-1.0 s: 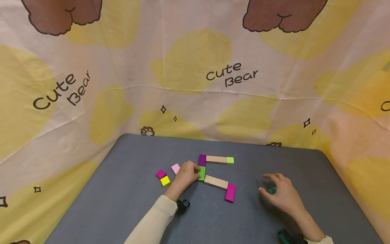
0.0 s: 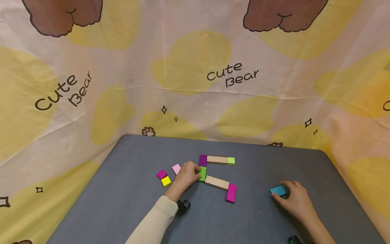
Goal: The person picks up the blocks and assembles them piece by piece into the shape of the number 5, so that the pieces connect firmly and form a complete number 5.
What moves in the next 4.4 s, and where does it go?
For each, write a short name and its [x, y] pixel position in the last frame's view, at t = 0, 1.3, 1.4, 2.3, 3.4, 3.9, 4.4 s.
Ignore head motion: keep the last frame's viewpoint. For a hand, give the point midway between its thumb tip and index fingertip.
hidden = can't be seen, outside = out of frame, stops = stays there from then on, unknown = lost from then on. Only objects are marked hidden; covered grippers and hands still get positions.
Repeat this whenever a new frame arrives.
blue rectangular block: [279, 191] [257, 193] [253, 195] [228, 206] [224, 212] stops
left hand: [200, 174] [199, 173] [200, 173] [199, 173] [199, 173] [196, 171] [187, 178]
right hand: [275, 190] [253, 194] [249, 196] [224, 208] [219, 212] [220, 211] [222, 210]

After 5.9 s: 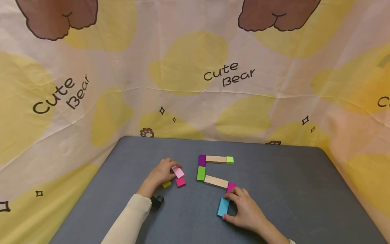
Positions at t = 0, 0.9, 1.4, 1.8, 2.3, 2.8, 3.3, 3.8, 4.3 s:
light pink rectangular block: [178, 171] [177, 170] [180, 174] [190, 190] [201, 205] [207, 211] stops
left hand: [176, 172] [174, 172] [177, 177] [187, 192] [198, 207] [204, 213] [205, 215] [203, 209] [190, 190]

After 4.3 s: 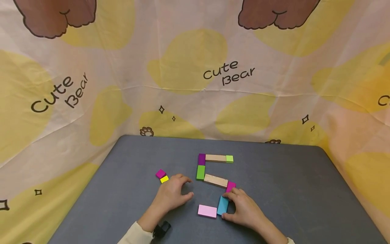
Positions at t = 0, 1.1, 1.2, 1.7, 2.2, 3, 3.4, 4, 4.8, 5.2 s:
pinkish-red square block: hidden [180, 181] [180, 181] [180, 181] [181, 182] [190, 196] [193, 202] [195, 204] stops
left hand: [190, 189] [180, 182] [180, 183] [180, 182] [180, 184] [189, 197] [192, 203] [195, 207] [193, 203] [191, 201]

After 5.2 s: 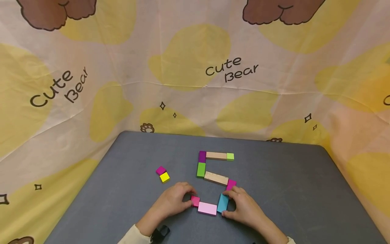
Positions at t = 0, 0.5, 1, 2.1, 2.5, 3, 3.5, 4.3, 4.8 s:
yellow square block: [165, 177] [165, 177] [165, 177] [166, 177] [175, 181] [185, 188] [189, 191] stops
left hand: [191, 198] [171, 186] [161, 180] [164, 180] [173, 183] [182, 190] [186, 192] [187, 191] [176, 176]

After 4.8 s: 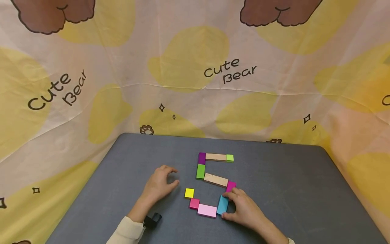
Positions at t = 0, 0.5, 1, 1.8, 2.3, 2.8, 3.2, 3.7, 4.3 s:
magenta square block: [160, 171] [160, 171] [160, 171] [160, 171] [171, 174] [180, 179] [184, 182] stops
left hand: [175, 178] [166, 170] [159, 171] [159, 172] [168, 176] [178, 181] [182, 184] stops

